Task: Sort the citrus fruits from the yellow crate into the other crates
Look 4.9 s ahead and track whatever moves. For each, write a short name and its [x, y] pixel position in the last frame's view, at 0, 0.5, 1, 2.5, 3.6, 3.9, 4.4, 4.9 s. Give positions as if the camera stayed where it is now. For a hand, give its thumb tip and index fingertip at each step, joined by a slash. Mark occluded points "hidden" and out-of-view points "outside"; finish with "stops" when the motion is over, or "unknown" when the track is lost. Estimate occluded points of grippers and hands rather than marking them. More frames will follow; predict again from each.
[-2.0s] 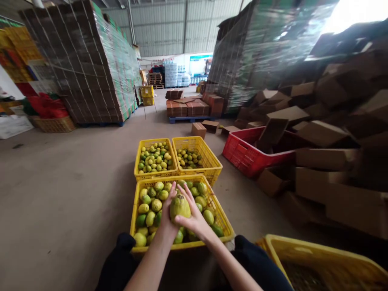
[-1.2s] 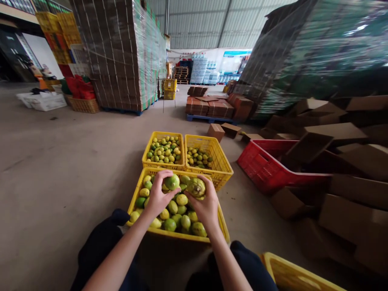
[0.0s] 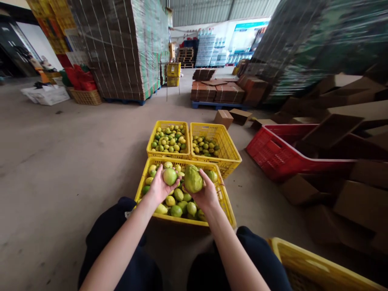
large bumpy yellow-green citrus: [193, 179] [190, 182] [205, 179] [217, 161] hidden hidden hidden hidden
small green citrus: [170, 176] [168, 177] [180, 216] hidden hidden hidden hidden hidden
left hand: [164, 166]/[173, 167] [164, 168]/[174, 169] [183, 207]/[184, 210] [159, 195]/[158, 190] [175, 201]/[175, 204] unknown
right hand: [198, 170]/[192, 170] [193, 170]/[188, 171] [209, 169]/[203, 170] [223, 159]/[217, 160] [215, 179]/[216, 174] [224, 182]/[225, 177] [210, 186]/[210, 184] [185, 214]/[186, 207]

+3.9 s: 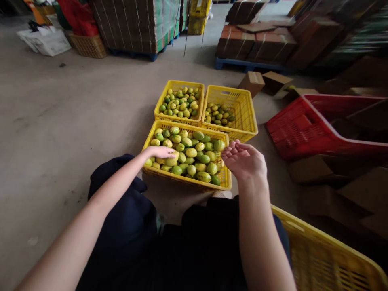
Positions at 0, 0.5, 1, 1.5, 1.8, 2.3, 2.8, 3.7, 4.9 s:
pear-shaped yellow citrus: hidden [157, 135] [157, 129] [175, 129] [189, 127] [189, 123] [192, 122] [181, 126] [179, 130]
round green citrus: hidden hidden hidden [207, 122] [214, 127] [212, 128] [212, 126] [209, 138] [207, 142]
right hand: [236, 146]/[239, 140] [218, 150]/[218, 148] [187, 174]/[189, 168] [202, 128]/[209, 114] [209, 130]/[218, 115] [206, 134]/[220, 118] [210, 130]/[217, 125] [215, 125]/[207, 132] [211, 126]/[202, 134]

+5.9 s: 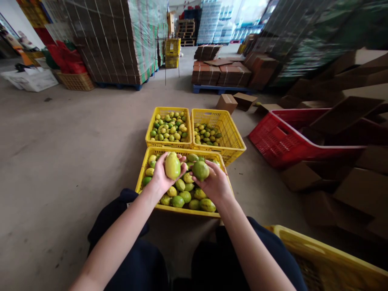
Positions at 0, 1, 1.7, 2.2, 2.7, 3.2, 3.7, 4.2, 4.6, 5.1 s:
pear-shaped yellow citrus: [172, 167] [180, 168] [195, 156] [199, 163] [206, 169] [205, 171] [205, 167] [197, 167] [196, 165] [203, 161]
round green citrus: [201, 171] [178, 154] [175, 152] [171, 158] [174, 163] [177, 164] [173, 163] [171, 159] [174, 158] [180, 156]
left hand: [169, 153]/[177, 155] [174, 151]/[178, 155] [186, 159]/[171, 146] [168, 150]/[176, 150] [172, 144]/[180, 155] [176, 146]/[184, 153] [168, 152]/[178, 154] [167, 152]/[175, 152] [166, 152]/[182, 155] [186, 158]/[180, 151]
right hand: [204, 160]/[198, 162] [170, 172]/[178, 156] [185, 159]/[198, 149] [203, 155]/[197, 155] [210, 153]/[203, 158] [211, 152]/[199, 159] [211, 153]/[204, 158] [199, 160]/[195, 159] [200, 156]/[190, 162] [195, 163]/[203, 157]

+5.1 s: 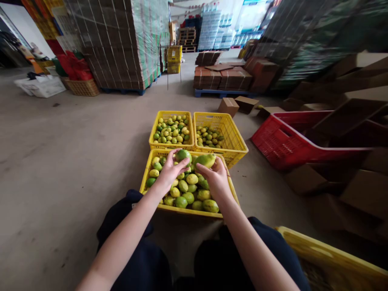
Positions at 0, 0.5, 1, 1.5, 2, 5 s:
round green citrus: [183, 157] [188, 161] [191, 154] [194, 157] [191, 158] hidden
left hand: [189, 158]/[184, 152] [196, 169]/[186, 154] [188, 156]/[184, 149] [186, 155]/[185, 151] [189, 157]/[191, 151] [163, 178]/[165, 176]
right hand: [198, 163]/[205, 158] [198, 167]/[208, 155] [212, 162]/[213, 153] [208, 163]/[207, 156] [210, 160]/[207, 158] [206, 174]/[207, 174]

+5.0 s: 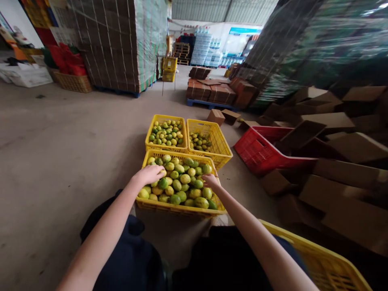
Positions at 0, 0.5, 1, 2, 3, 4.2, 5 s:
large olive-green citrus: hidden hidden hidden [235, 175] [211, 169] [197, 173] [204, 170]
left hand: [162, 174]/[163, 173] [153, 170]/[151, 169] [160, 172]/[157, 171] [153, 189]/[159, 180] [176, 150]/[182, 158] [175, 157]/[184, 159] [183, 151]/[186, 154]

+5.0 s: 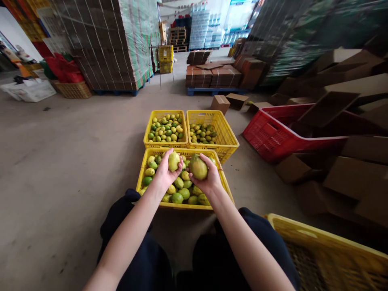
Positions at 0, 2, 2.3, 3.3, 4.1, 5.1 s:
large olive-green citrus: [198, 167] hidden [201, 172] [194, 168] [199, 156] [200, 158]
small yellow-green citrus: [173, 161] [170, 164] [168, 165] [171, 160] [176, 153] [182, 156]
left hand: [173, 149]/[178, 152] [168, 153]/[172, 153] [166, 152]/[165, 155] [166, 156]/[176, 157] [184, 159]/[172, 147] [177, 156]/[178, 149]

